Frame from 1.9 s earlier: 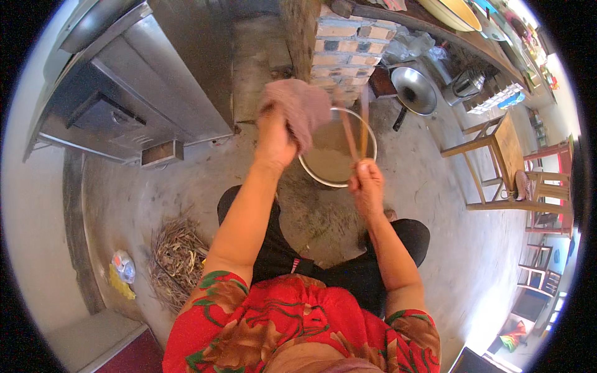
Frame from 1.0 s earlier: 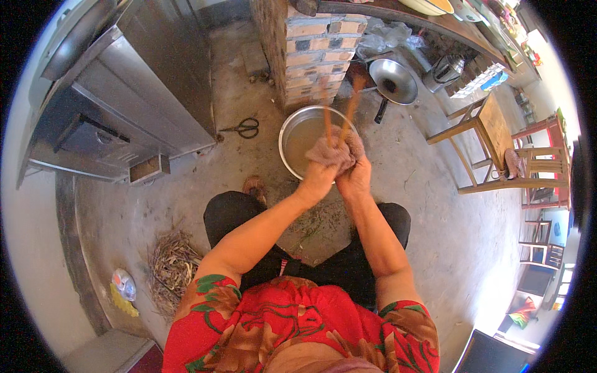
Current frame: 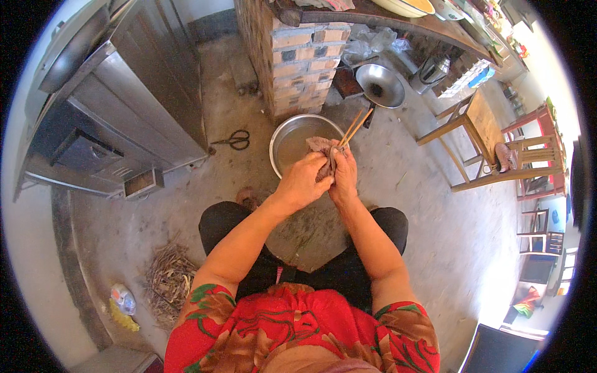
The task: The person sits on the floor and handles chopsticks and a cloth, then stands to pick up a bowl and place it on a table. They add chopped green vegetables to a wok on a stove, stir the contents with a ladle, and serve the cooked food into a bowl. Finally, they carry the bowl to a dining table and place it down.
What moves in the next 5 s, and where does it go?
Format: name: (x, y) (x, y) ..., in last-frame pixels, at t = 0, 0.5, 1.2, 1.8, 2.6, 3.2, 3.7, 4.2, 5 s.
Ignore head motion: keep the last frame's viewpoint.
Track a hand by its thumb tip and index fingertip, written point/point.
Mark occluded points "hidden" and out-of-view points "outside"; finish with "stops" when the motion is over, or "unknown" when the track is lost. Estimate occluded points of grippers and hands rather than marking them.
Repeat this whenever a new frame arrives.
pinkish-brown cloth: (323, 153) (304, 204) (337, 153) (374, 153) (343, 172) (348, 204) (348, 207) (345, 209) (325, 217)
pair of wooden chopsticks: (345, 139) (312, 142) (312, 171) (304, 155) (295, 142) (290, 139) (305, 144) (309, 164) (327, 176)
left hand: (329, 180)/(327, 164) (318, 154)/(318, 160) (322, 164)/(317, 180) (305, 159)/(303, 170) (299, 127)/(306, 142) (295, 127)/(302, 141) (311, 144)/(315, 153) (314, 166)/(317, 176) (327, 180)/(332, 187)
right hand: (335, 152)/(334, 143) (304, 179)/(306, 160) (343, 145)/(330, 133) (380, 143)/(382, 136) (354, 156)/(346, 153) (358, 187)/(352, 186) (359, 193)/(349, 190) (356, 199)/(352, 197) (318, 218)/(315, 212)

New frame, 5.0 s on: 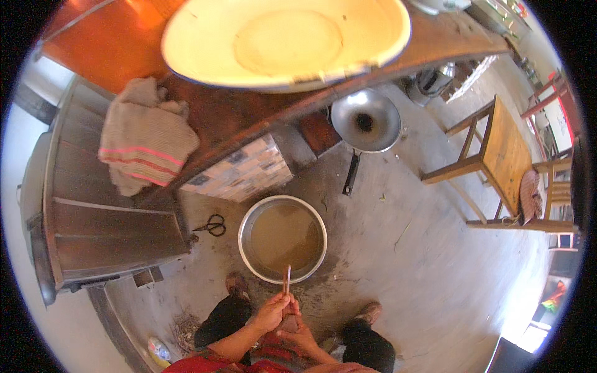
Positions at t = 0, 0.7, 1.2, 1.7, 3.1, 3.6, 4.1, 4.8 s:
pinkish-brown cloth: (290, 325) outside outside outside outside outside hidden (549, 300)
pair of wooden chopsticks: (286, 291) (232, 347) (270, 337) (254, 335) outside (509, 347) hidden (566, 250)
small steel bowl: hidden (34, 274) (34, 274) (43, 272) (272, 22) (270, 40) (284, 38) (392, 117)
yellow enamel basin: (287, 39) (287, 39) (287, 39) (287, 39) (287, 39) (278, 36) (286, 38) (379, 92)
left hand: (286, 296)/(293, 301) (239, 353)/(251, 353) (76, 314)/(88, 307) (71, 299)/(76, 290) (223, 70)/(216, 87) (235, 97)/(230, 117) (250, 115)/(250, 118) (282, 262)/(264, 252)
right hand: (278, 331)/(284, 316) outside/(272, 367) outside/(281, 366) outside outside outside/(480, 363) unknown

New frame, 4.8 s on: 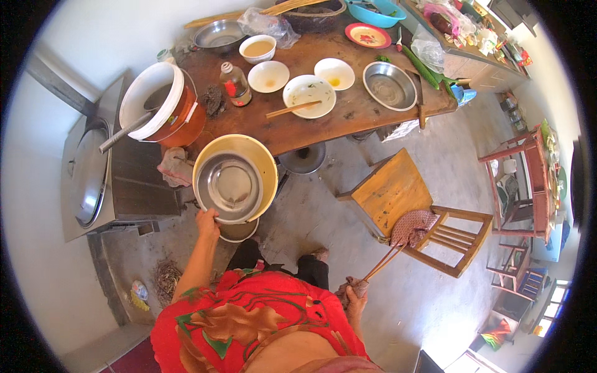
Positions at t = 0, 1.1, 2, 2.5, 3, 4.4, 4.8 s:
pinkish-brown cloth: (352, 289) (412, 212) (417, 197) (378, 164) (350, 112) (348, 103) (348, 103)
pair of wooden chopsticks: (379, 267) (439, 182) (444, 163) (373, 127) (355, 82) (358, 75) (358, 75)
small steel bowl: (229, 186) (335, 37) (335, 45) stops
yellow enamel basin: (236, 177) (340, 37) stops
left hand: (214, 209)/(211, 207) (319, 49)/(318, 50) (320, 56)/(319, 56) (317, 41)/(313, 45) (317, 138)/(315, 143) (348, 142)/(349, 131) (348, 143)/(350, 132)
right hand: (349, 286)/(353, 280) (414, 204)/(416, 206) (420, 189)/(418, 194) (374, 159)/(372, 157) (350, 104)/(354, 104) (400, 115)/(394, 119) (405, 101)/(398, 105)

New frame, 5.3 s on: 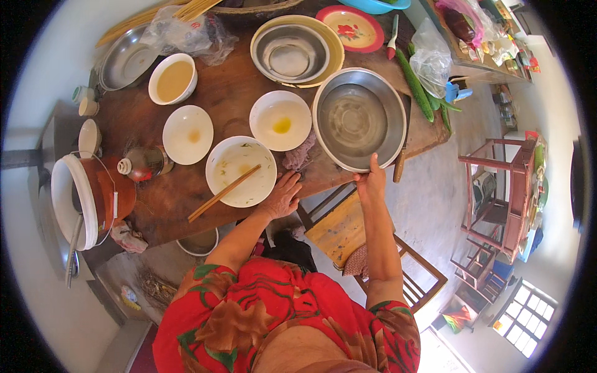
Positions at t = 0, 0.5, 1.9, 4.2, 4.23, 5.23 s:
large steel bowl: (359, 119) (386, 117) (407, 110) stops
chopped green vegetables: (362, 76) (362, 76) (362, 76) hidden hidden (374, 162)
right hand: (376, 154)/(367, 152) (395, 148)/(388, 146) (404, 140)/(395, 137) (354, 69)/(359, 74) (354, 69)/(359, 74) (375, 139)/(373, 150)

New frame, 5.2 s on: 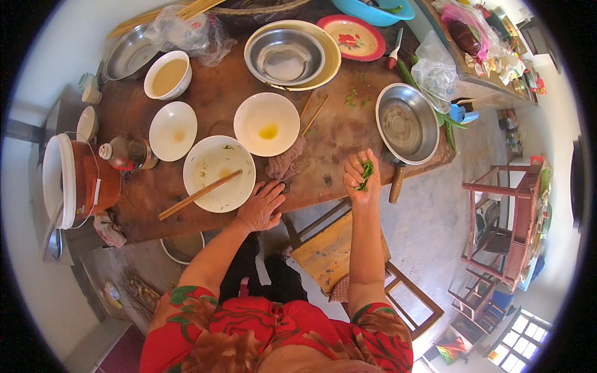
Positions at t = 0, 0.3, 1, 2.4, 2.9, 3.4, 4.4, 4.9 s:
chopped green vegetables: (366, 173) (352, 198) (281, 263) (98, 283) (68, 271) (62, 230) (57, 242) (43, 197)
large metal wok lid: hidden hidden hidden (56, 202) (56, 202) (56, 202) (50, 211) (37, 242)
left hand: (278, 214)/(282, 199) (281, 213)/(286, 197) (242, 275)/(238, 263) (223, 351)/(224, 350) (150, 334)/(151, 332) (56, 276)/(55, 275) (32, 206)/(33, 207) (23, 245)/(25, 247)
right hand: (370, 150)/(366, 162) (356, 174)/(351, 188) (259, 246)/(263, 262) (81, 285)/(86, 292) (55, 269)/(59, 278) (47, 229)/(49, 237) (43, 234)/(45, 244) (29, 203)/(31, 209)

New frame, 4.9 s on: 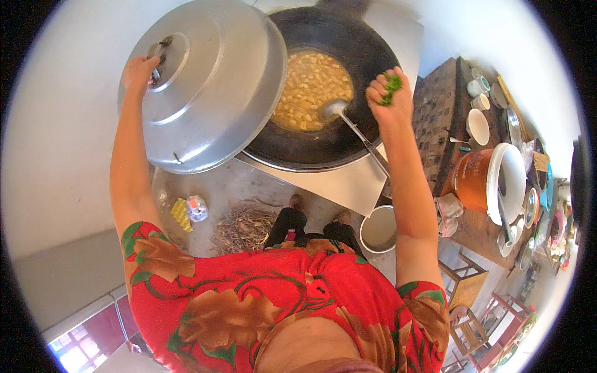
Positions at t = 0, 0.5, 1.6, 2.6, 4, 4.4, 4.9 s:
chopped green vegetables: (390, 89) (311, 94) (311, 94) (311, 94) hidden hidden hidden
large metal wok lid: (201, 86) (192, 99) (204, 87) stops
metal ladle: (354, 131) (354, 131) (354, 131) (354, 131) (327, 122) (350, 96) (314, 97)
left hand: (157, 59)/(155, 67) (148, 80)/(146, 88) (196, 60)/(184, 53) (300, 104)/(297, 94) (257, 207)/(258, 202) (253, 211)/(254, 206) (252, 213)/(254, 208)
right hand: (398, 69)/(392, 78) (348, 71)/(348, 71) (346, 49)/(339, 48) (339, 102)/(332, 95) (345, 153)/(345, 136) (362, 125)/(364, 112) (319, 124)/(323, 116)

